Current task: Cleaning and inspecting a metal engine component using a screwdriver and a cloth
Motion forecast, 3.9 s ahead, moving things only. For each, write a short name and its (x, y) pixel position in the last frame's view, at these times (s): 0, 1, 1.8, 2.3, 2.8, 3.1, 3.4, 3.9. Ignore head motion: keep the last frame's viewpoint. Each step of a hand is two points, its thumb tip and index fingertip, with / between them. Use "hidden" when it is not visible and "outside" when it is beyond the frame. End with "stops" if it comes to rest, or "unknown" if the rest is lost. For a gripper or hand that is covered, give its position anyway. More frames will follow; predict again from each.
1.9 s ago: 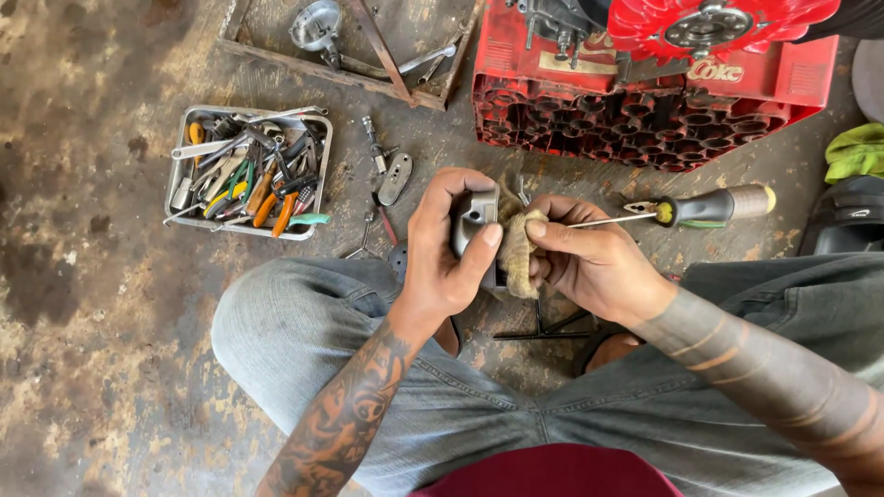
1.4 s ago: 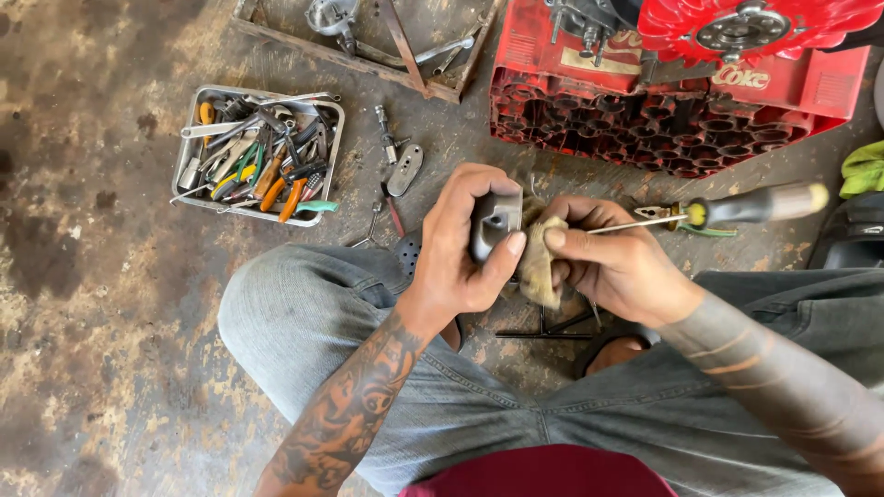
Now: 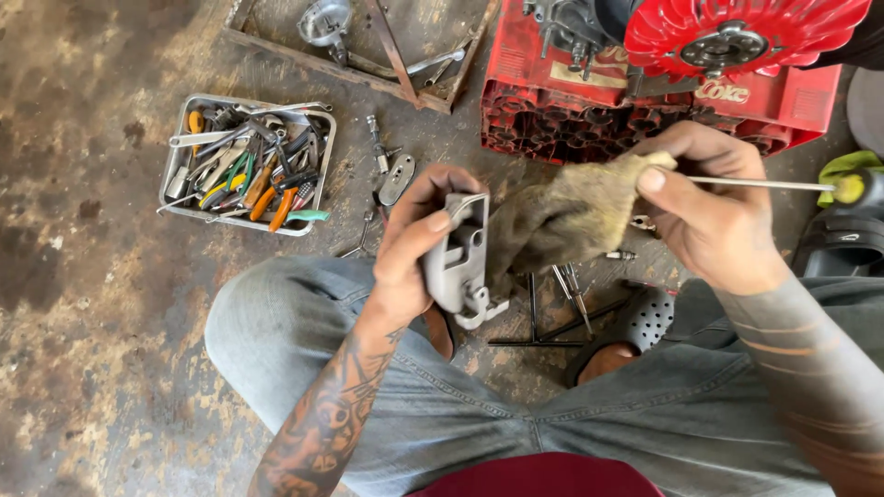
gray cast metal engine housing: (460, 260) (495, 283) (479, 270) (496, 280) (496, 277) (503, 275) (481, 263) (476, 273)
dirty olive cloth rag: (566, 214) (526, 276) (539, 263) (524, 276) (522, 270) (532, 263) (548, 243) (565, 239)
black and yellow screwdriver: (829, 188) (679, 393) (794, 352) (699, 332) (688, 319) (719, 245) (733, 205) (820, 213)
left hand: (448, 225)/(474, 187) (514, 244)/(522, 225) (476, 225)/(507, 200) (513, 233)/(515, 215) (515, 231)/(516, 217) (518, 243)/(517, 220) (485, 216)/(491, 194) (474, 252)/(491, 198)
right hand: (644, 183)/(642, 170) (538, 293)/(522, 271) (560, 303)/(550, 283) (525, 269)/(516, 264) (529, 267)/(523, 252) (546, 251)/(541, 249) (580, 231)/(570, 223) (624, 224)/(624, 200)

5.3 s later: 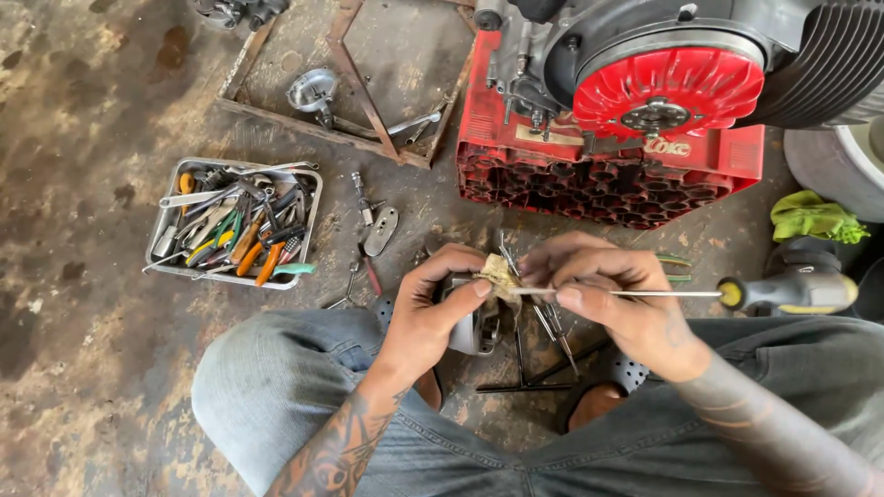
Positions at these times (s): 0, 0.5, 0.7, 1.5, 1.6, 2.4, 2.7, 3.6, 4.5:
gray cast metal engine housing: (470, 320) (473, 329) (483, 334) (489, 317) (488, 336) (500, 330) (489, 315) (476, 311) (508, 311)
dirty olive cloth rag: (500, 284) (521, 286) (549, 292) (540, 273) (539, 286) (560, 301) (573, 306) (541, 296) (578, 297)
black and yellow screwdriver: (718, 293) (705, 253) (745, 227) (719, 413) (698, 426) (744, 419) (742, 412) hidden hidden
left hand: (487, 283)/(490, 274) (509, 302)/(509, 238) (520, 309)/(532, 271) (525, 303)/(522, 270) (517, 288)/(529, 264) (530, 301)/(542, 281) (554, 314)/(555, 288) (512, 299)/(520, 285) (541, 315)/(549, 298)
right hand: (561, 294)/(552, 303) (555, 274)/(551, 289) (586, 272)/(587, 283) (578, 293)/(579, 287) (574, 300)/(575, 300) (579, 320)/(590, 312) (573, 323)/(587, 313) (647, 230)/(618, 199) (577, 303)/(565, 289)

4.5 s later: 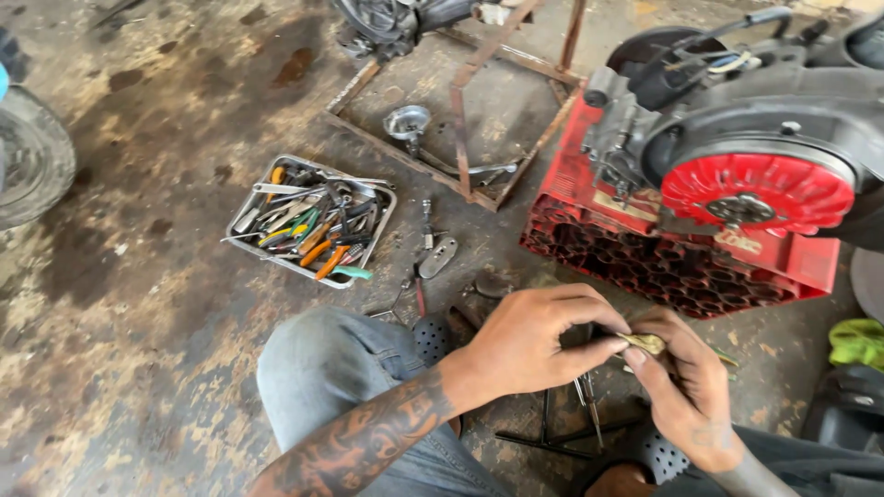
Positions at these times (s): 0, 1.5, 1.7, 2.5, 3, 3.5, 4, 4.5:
gray cast metal engine housing: (580, 335) (531, 271) (530, 273) (572, 319) (581, 311) (568, 336) (602, 351) (656, 370)
dirty olive cloth rag: (642, 344) (615, 366) (616, 358) (624, 353) (610, 353) (619, 342) (677, 363) (750, 385)
black and yellow screwdriver: hidden (683, 406) (690, 398) (788, 394) (778, 391) (765, 390) (831, 418) outside
left hand: (611, 346)/(622, 332) (519, 245)/(523, 246) (518, 238)/(528, 244) (575, 292)/(597, 266) (589, 328)/(602, 287) (564, 307)/(578, 290) (600, 304)/(619, 310) (654, 326)/(691, 325)
right hand: (634, 354)/(625, 339) (705, 282)/(695, 264) (695, 284)/(683, 267) (640, 327)/(624, 305) (620, 341)/(615, 321) (628, 341)/(616, 321) (686, 358)/(680, 336) (760, 386)/(752, 360)

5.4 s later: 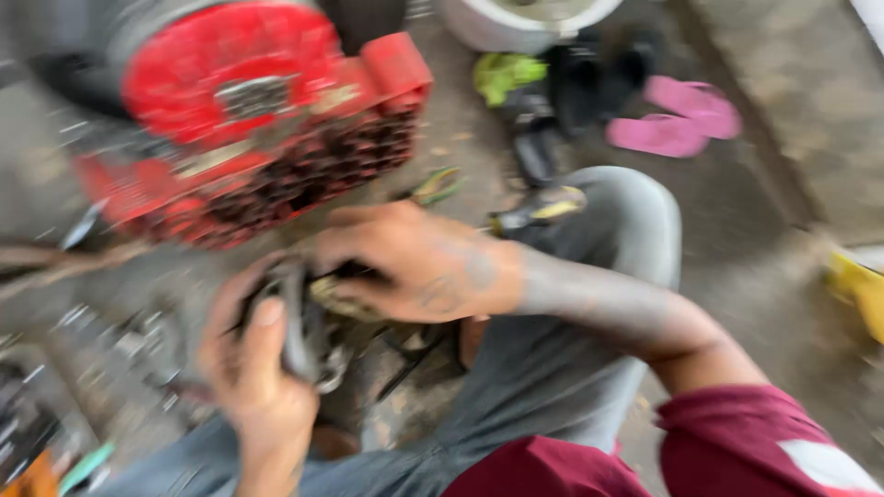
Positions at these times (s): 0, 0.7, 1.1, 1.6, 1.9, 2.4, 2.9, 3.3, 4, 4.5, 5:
gray cast metal engine housing: (301, 324) (248, 377) (223, 377) (231, 375) (174, 397) (137, 449) (177, 410) (151, 426) (151, 465) (139, 441) (215, 395)
dirty olive cloth rag: (345, 300) (291, 360) (313, 352) (293, 363) (299, 326) (277, 389) (269, 375) (276, 372) (294, 375) (268, 404) (315, 391)
black and yellow screwdriver: (503, 222) (421, 251) (387, 265) (404, 264) (432, 225) (416, 281) (400, 284) hidden hidden (400, 297) (440, 287)
left hand: (275, 314)/(275, 265) (227, 361)/(229, 329) (232, 366)/(213, 344) (216, 348)/(226, 329) (118, 384)/(132, 349) (112, 461)/(120, 393) (186, 400)/(168, 368) (97, 425)/(117, 365) (100, 480)/(136, 391) (97, 462)/(115, 367) (249, 398)/(203, 355)
right hand: (360, 294)/(333, 272) (311, 338)/(273, 329) (304, 327)/(285, 335) (282, 328)/(278, 329) (309, 256)/(284, 251) (305, 345)/(268, 347) (276, 358)/(250, 356) (281, 320)/(268, 314) (324, 343)/(308, 334) (286, 375)/(256, 372) (283, 363)/(269, 334)

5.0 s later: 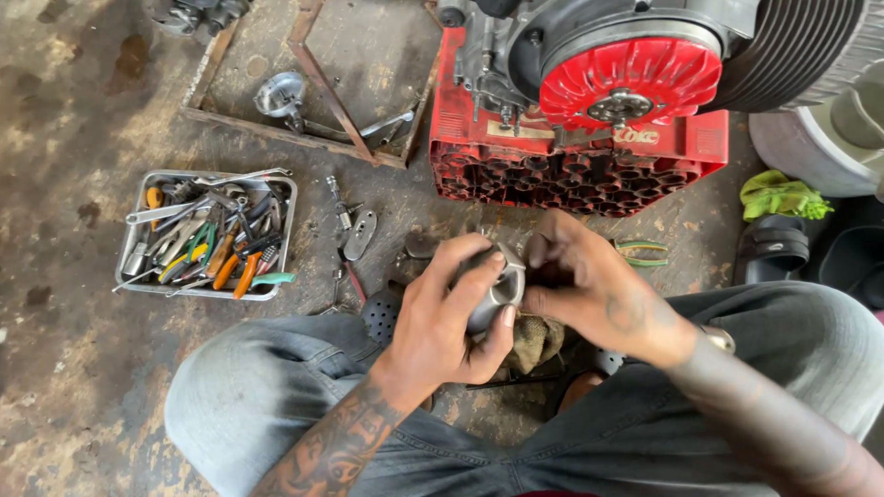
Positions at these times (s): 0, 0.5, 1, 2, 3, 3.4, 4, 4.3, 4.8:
gray cast metal engine housing: (493, 290) (484, 292) (479, 280) (442, 306) (534, 362) (476, 317) (432, 283) (442, 300) (437, 306)
dirty olive cloth rag: (533, 338) (523, 337) (524, 325) (543, 327) (557, 264) (532, 258) (494, 253) (519, 252) (540, 271)
black and yellow screwdriver: (714, 337) (632, 323) (641, 317) hidden hidden (611, 358) (556, 265) (616, 333) (614, 299)
left hand: (511, 309)/(507, 258) (502, 305)/(498, 265) (495, 295)/(494, 257) (420, 314)/(458, 262) (541, 387)/(554, 295) (478, 318)/(513, 263) (407, 252)/(458, 223) (412, 259)/(491, 240) (404, 264)/(489, 250)
right hand: (523, 301)/(530, 274) (512, 302)/(527, 289) (513, 291)/(546, 296) (582, 322)/(575, 298) (577, 259)/(575, 239) (565, 261)/(564, 238) (581, 264)/(570, 268) (585, 263)/(568, 237) (599, 272)/(617, 295)

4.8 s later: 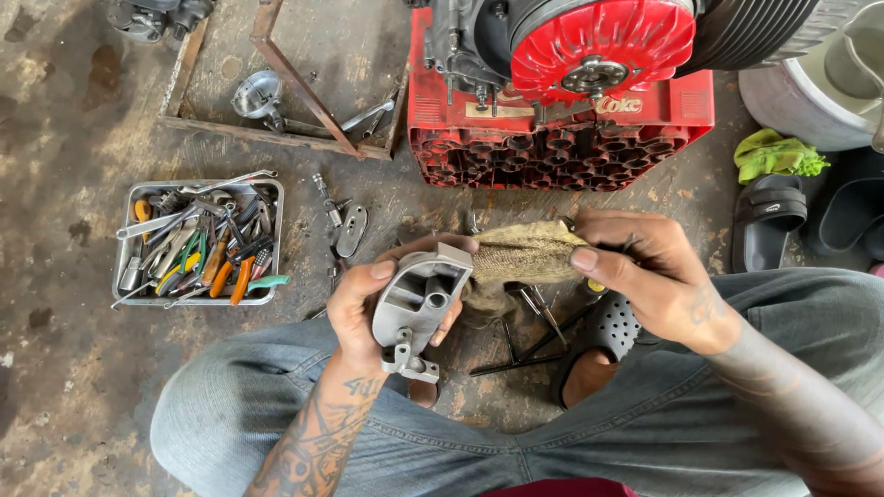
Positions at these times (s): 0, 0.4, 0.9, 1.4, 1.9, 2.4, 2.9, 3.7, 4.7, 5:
gray cast metal engine housing: (418, 304) (427, 320) (419, 303) (384, 310) (386, 282) (398, 281) (406, 285) (415, 296) stops
dirty olive cloth rag: (522, 260) (534, 253) (536, 272) (513, 266) stops
black and yellow screwdriver: (597, 283) (604, 266) (610, 233) (747, 189) (605, 247) (607, 290) (613, 293) (621, 311) (635, 316) (622, 296)
left hand: (379, 264)/(469, 243) (386, 297)/(474, 263) (380, 293)/(440, 246) (362, 320)/(409, 250) (384, 299)/(375, 219) (396, 289)/(382, 225) (406, 288)/(397, 228) (415, 304)/(407, 246) (411, 305)/(392, 249) (410, 305)/(394, 250)
right hand: (580, 256)/(600, 279) (593, 244)/(602, 257) (611, 251)/(598, 231) (715, 201)/(712, 183) (612, 266)/(595, 272) (477, 300)/(466, 268) (495, 308)/(453, 277) (490, 326)/(456, 310) (493, 335)/(453, 292) (493, 325)/(453, 300)

